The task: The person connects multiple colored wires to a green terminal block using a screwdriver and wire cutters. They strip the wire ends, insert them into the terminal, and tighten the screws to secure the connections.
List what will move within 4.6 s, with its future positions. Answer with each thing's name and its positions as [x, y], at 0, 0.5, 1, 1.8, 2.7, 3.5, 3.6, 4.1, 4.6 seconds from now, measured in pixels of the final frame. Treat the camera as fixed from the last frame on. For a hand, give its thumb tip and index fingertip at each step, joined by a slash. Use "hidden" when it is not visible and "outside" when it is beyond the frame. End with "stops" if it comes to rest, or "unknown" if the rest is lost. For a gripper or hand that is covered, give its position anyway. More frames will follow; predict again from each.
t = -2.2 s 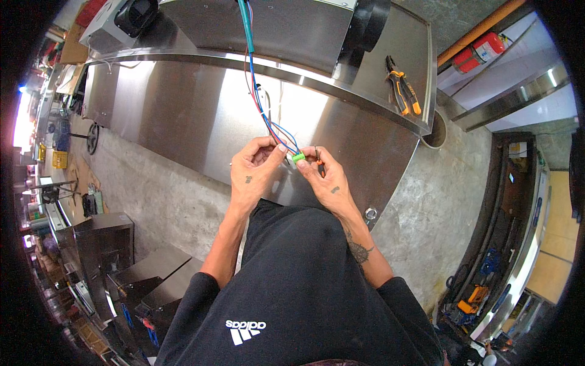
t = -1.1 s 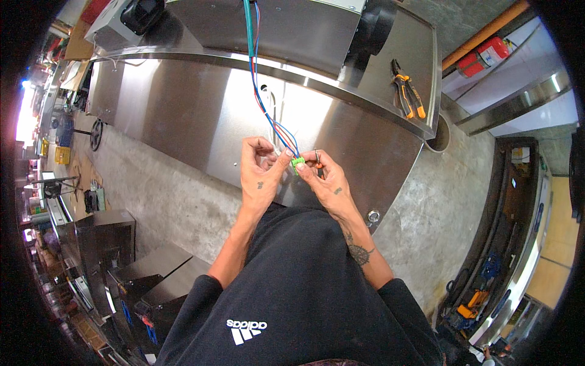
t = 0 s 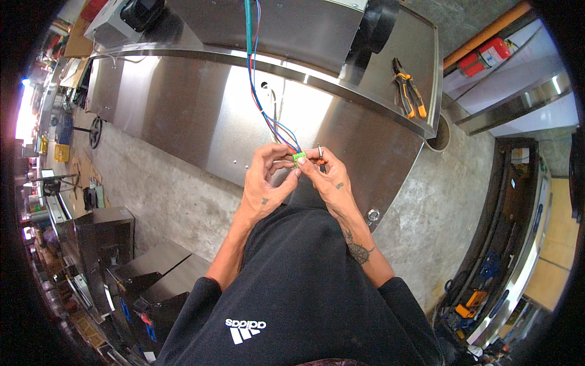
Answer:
bundle of colored wires: [264, 113] [264, 111] [265, 112] [273, 111] [277, 112] [276, 110] [277, 110] [284, 109] [284, 111]
small orange-handled screwdriver: [322, 163] [330, 157] [309, 160] [316, 166] [312, 164] [312, 162] [311, 162] stops
left hand: [298, 174]/[288, 145] [299, 171]/[294, 148] [298, 171]/[294, 149] [301, 173]/[303, 153] [301, 173]/[303, 155] stops
right hand: [300, 159]/[299, 158] [326, 158]/[322, 150] [312, 172]/[311, 159] [315, 173]/[320, 164] [315, 170]/[324, 167] [317, 170]/[323, 163] [318, 167]/[325, 162] [317, 172]/[326, 169] [309, 171]/[314, 170]

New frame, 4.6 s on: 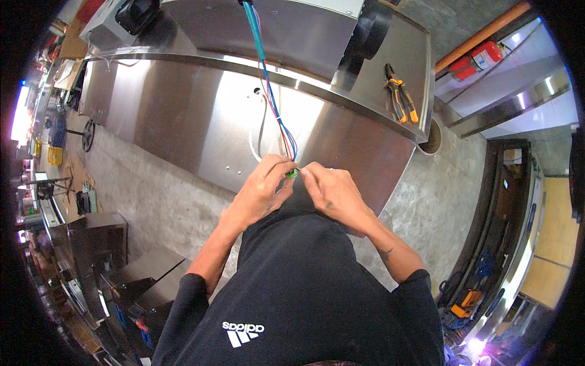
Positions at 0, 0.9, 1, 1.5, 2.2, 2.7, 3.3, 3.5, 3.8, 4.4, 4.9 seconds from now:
green terminal block: [292, 174] [294, 171] [296, 167] [294, 168] [295, 167] [294, 168] [293, 169] [292, 169] [293, 169] [291, 169] [291, 161]
bundle of colored wires: [277, 117] [281, 117] [266, 118] [268, 118] [266, 118] [285, 113] [283, 114] [286, 114] [287, 113] [294, 108] [293, 102]
small orange-handled screwdriver: [301, 171] [303, 171] [313, 162] [306, 168] [309, 165] [310, 168] [309, 169] [308, 168] [308, 167] [309, 168] [307, 155]
left hand: [290, 183]/[295, 164] [291, 180]/[297, 162] [293, 178]/[296, 158] [283, 162]/[275, 152] [282, 157]/[285, 154] [266, 151]/[271, 146] [272, 156]/[275, 149] [278, 158]/[278, 150] [281, 157]/[280, 148] [280, 149]/[280, 140] [280, 141]/[280, 132]
right hand: [301, 177]/[307, 176] [307, 164]/[304, 179] [313, 165]/[309, 169] [287, 172]/[292, 169] [291, 172]/[299, 159] [285, 174]/[296, 169] [283, 175]/[296, 171] [284, 175]/[296, 171] [284, 175]/[296, 172] [296, 166]/[296, 171] [300, 157]/[297, 162]

